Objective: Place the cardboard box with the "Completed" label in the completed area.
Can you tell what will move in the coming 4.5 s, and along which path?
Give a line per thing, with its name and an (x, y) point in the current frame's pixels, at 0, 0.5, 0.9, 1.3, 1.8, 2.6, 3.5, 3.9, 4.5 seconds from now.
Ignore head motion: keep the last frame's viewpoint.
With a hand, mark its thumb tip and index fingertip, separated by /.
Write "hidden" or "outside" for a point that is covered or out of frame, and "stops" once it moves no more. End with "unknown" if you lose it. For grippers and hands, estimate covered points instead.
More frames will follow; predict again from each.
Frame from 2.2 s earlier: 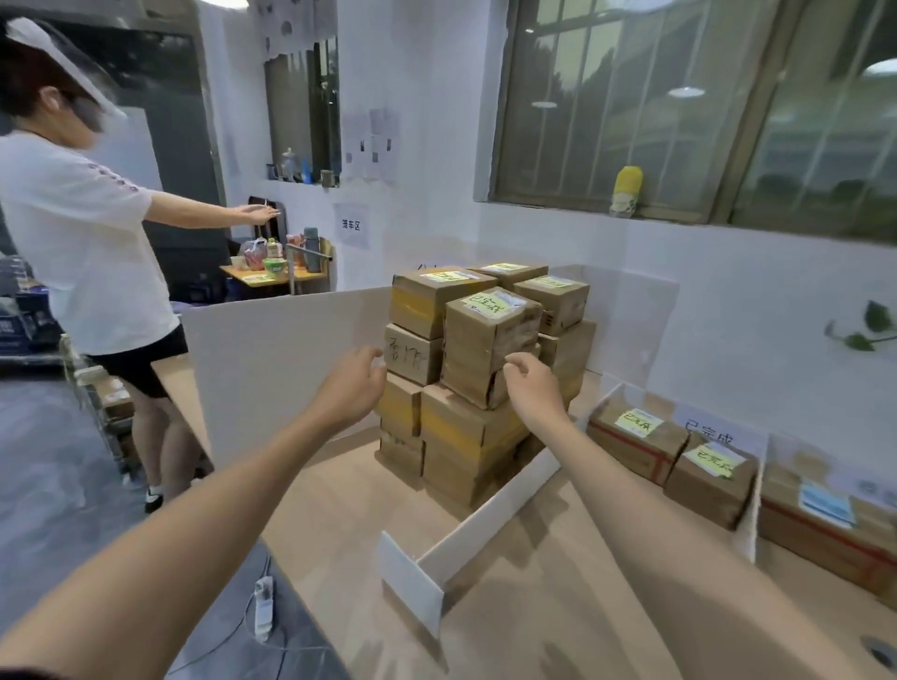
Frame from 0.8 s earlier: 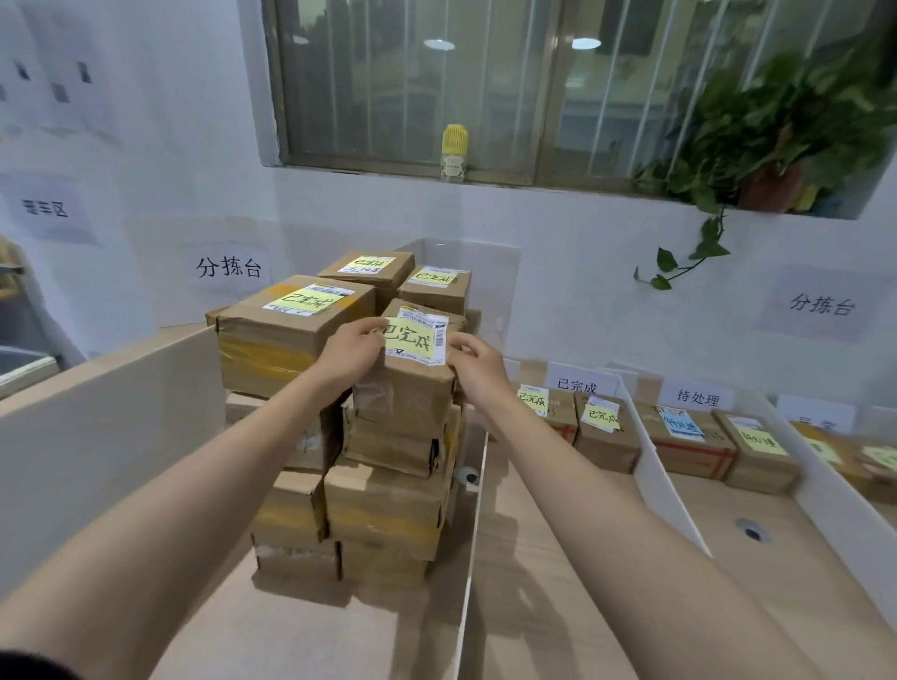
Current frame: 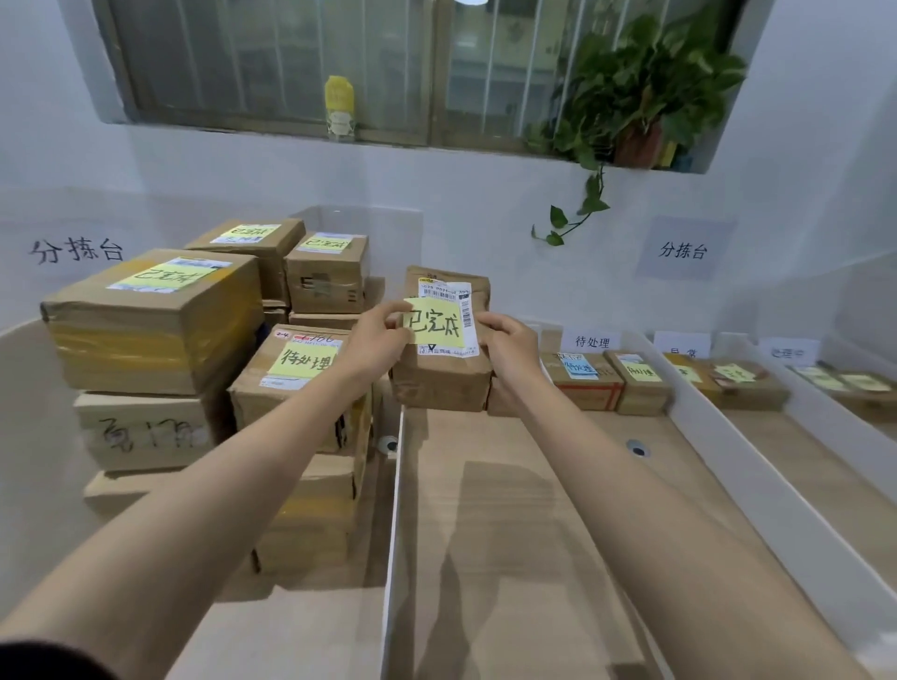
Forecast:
small cardboard box with yellow "Completed" (已完成) label: (443, 339) (471, 376) (461, 407) (447, 428) (441, 434) (435, 418) stops
left hand: (405, 331)/(415, 306) (445, 370)/(448, 349) (439, 404)/(442, 383) (429, 429)/(430, 409) (431, 433)/(428, 413) (439, 461)/(431, 425) (435, 392)/(428, 384) (429, 356)/(427, 346) (292, 336)/(296, 323)
right hand: (475, 335)/(466, 321) (501, 367)/(493, 353) (486, 398)/(482, 385) (472, 427)/(465, 413) (464, 434)/(454, 418) (455, 460)/(453, 425) (472, 389)/(467, 385) (481, 361)/(473, 354) (380, 348)/(374, 345)

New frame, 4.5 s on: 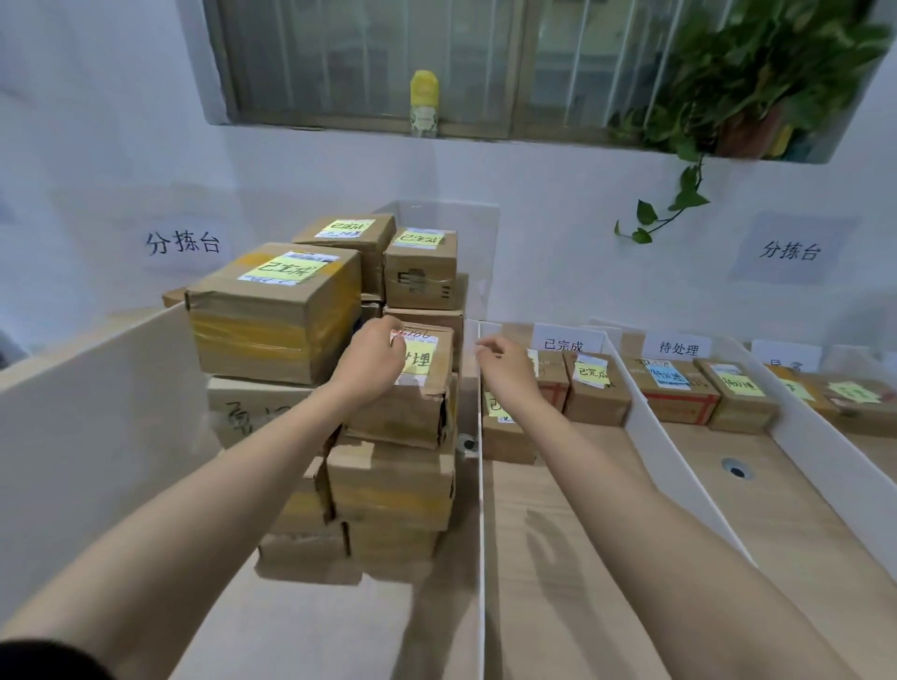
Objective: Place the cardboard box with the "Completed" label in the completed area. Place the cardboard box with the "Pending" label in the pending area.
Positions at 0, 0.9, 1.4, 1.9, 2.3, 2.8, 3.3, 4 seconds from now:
worn cardboard box with yellow "Pending" (待处理) label: (408, 383) (411, 387) (519, 398) (737, 457) outside outside (840, 437) (739, 450)
left hand: (399, 331)/(400, 318) (381, 369)/(379, 351) (493, 386)/(496, 366) (710, 453)/(712, 426) (895, 524)/(896, 486) outside (827, 453)/(828, 427) (745, 460)/(732, 442)
right hand: (483, 347)/(474, 343) (445, 385)/(447, 366) (563, 419)/(556, 396) (800, 480)/(797, 458) outside outside outside/(892, 441) (797, 476)/(776, 449)

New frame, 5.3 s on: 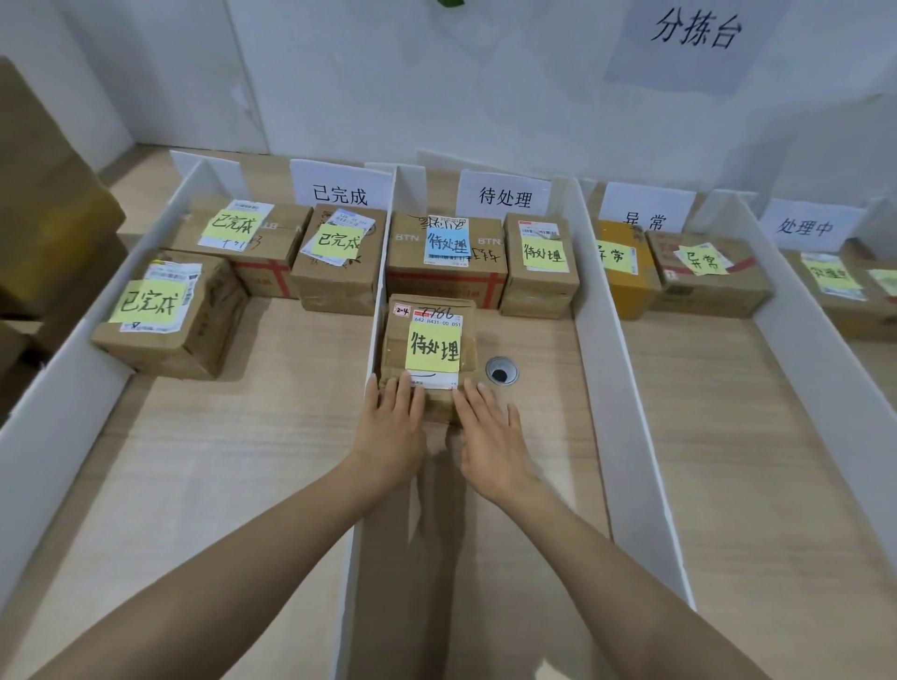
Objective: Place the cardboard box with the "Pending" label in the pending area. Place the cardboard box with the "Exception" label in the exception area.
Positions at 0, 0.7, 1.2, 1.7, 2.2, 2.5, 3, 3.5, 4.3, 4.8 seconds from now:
worn cardboard box with yellow "Pending" (待处理) label: (430, 356) (425, 323) (425, 325) (426, 335) stops
left hand: (425, 421)/(418, 376) (416, 370)/(409, 340) (395, 334)/(394, 326) (342, 302)/(349, 291) (79, 384)/(117, 387) outside unknown
right hand: (467, 432)/(460, 381) (457, 391)/(449, 349) (463, 346)/(456, 322) (430, 323)/(431, 301) (304, 391)/(295, 350) (81, 555)/(58, 472) outside outside outside outside

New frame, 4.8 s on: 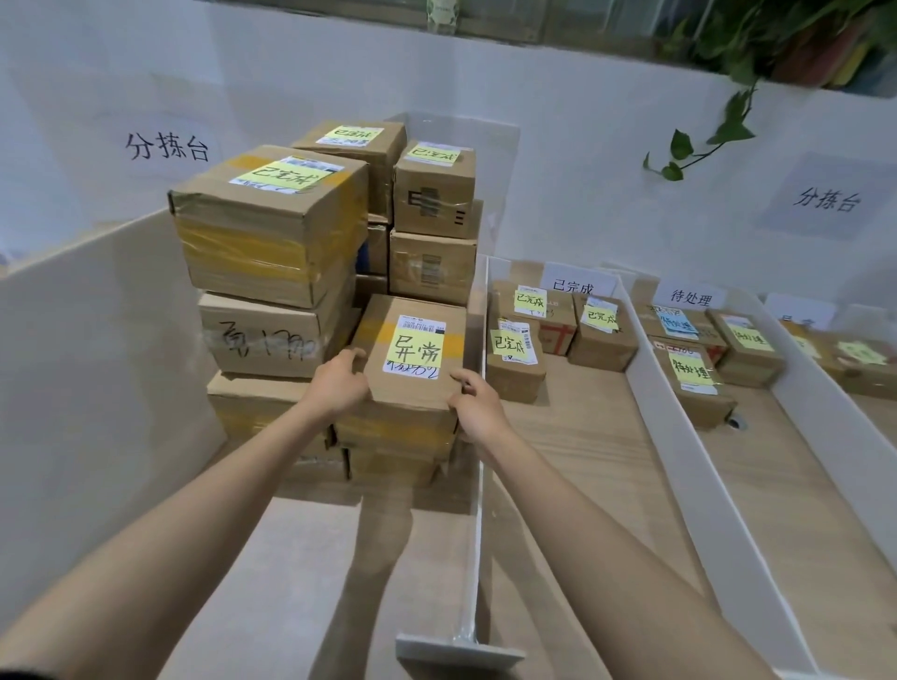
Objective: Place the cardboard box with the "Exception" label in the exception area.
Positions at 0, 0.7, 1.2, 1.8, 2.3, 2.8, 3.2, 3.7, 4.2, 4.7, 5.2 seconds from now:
large yellow-taped cardboard box with "Exception" (异常) label: (406, 373) (446, 354) (731, 350) outside outside outside outside outside outside outside outside
left hand: (364, 373)/(360, 348) (396, 397)/(408, 359) (687, 446)/(708, 389) outside outside outside outside outside outside outside outside
right hand: (457, 398)/(450, 369) (508, 426)/(498, 383) (847, 519)/(863, 463) outside outside outside outside outside outside outside outside

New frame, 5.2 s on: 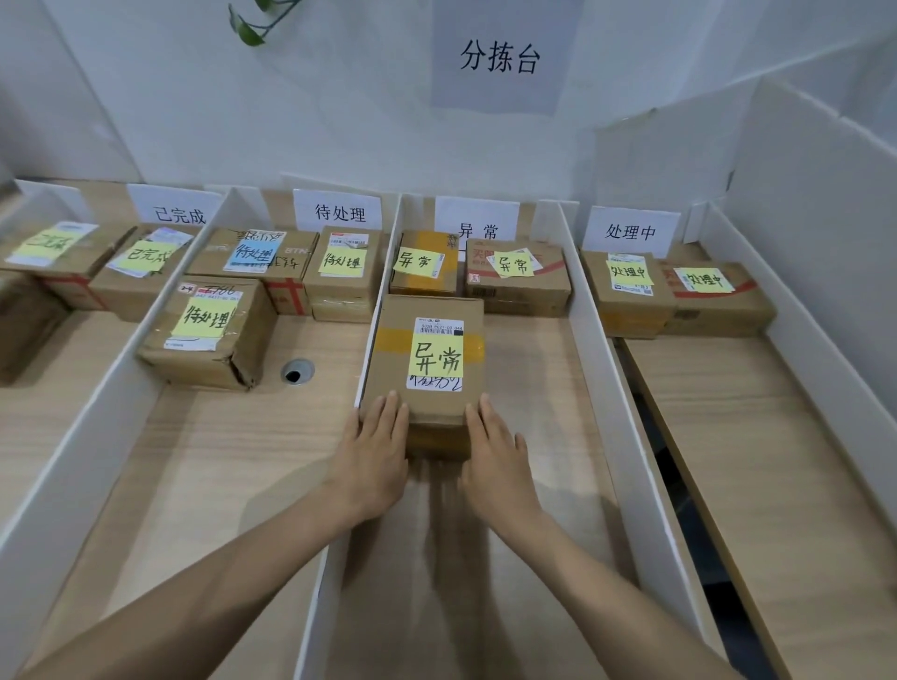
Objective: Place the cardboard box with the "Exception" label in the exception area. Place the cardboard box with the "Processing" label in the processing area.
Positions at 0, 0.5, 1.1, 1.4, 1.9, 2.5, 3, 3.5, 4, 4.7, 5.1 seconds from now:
large yellow-taped cardboard box with "Exception" (异常) label: (426, 373) (424, 346) (424, 347) (422, 339) stops
left hand: (407, 446)/(403, 394) (404, 414)/(401, 364) (393, 369)/(394, 342) (350, 339)/(350, 308) outside outside unknown
right hand: (470, 454)/(475, 400) (462, 421)/(466, 368) (458, 379)/(450, 348) (419, 332)/(414, 317) (139, 355)/(120, 336) outside outside unknown

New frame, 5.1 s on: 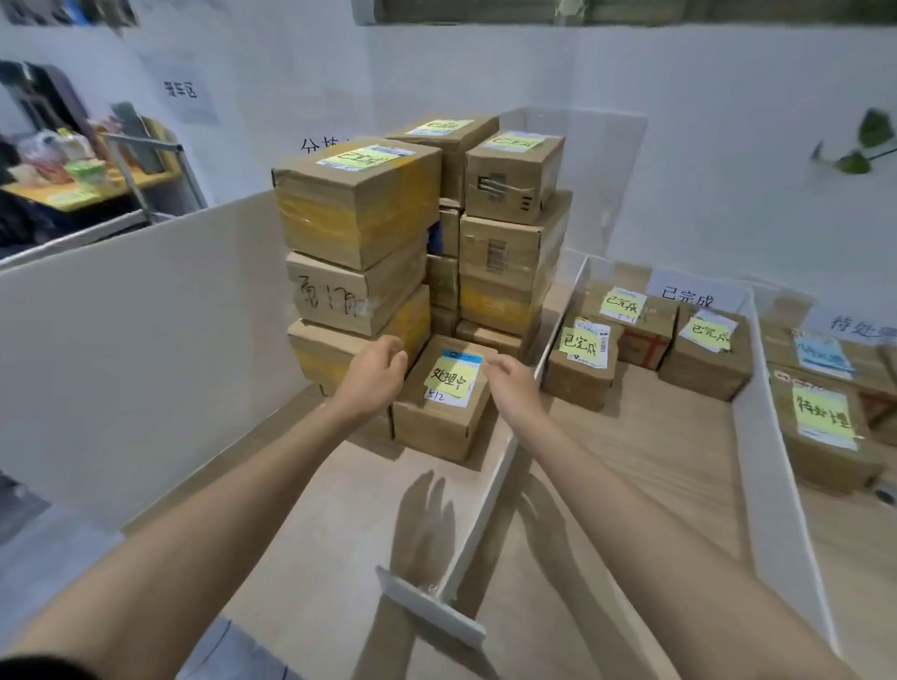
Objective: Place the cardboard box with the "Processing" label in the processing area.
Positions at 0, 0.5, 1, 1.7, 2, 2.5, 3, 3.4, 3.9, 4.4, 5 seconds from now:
cardboard box with yellow and blue "Processing" (处理中) label: (447, 395) (447, 395) (452, 391) (455, 391) (469, 365) (552, 363) (885, 547) outside hidden hidden hidden
left hand: (402, 348)/(401, 340) (427, 363)/(430, 358) (430, 367)/(437, 368) (426, 389)/(434, 366) (436, 367)/(443, 346) (500, 376)/(518, 346) (737, 559)/(833, 518) outside unknown
right hand: (491, 364)/(485, 355) (485, 386)/(478, 377) (471, 412)/(466, 395) (473, 411)/(481, 394) (479, 397)/(486, 377) (564, 410)/(586, 385) outside unknown

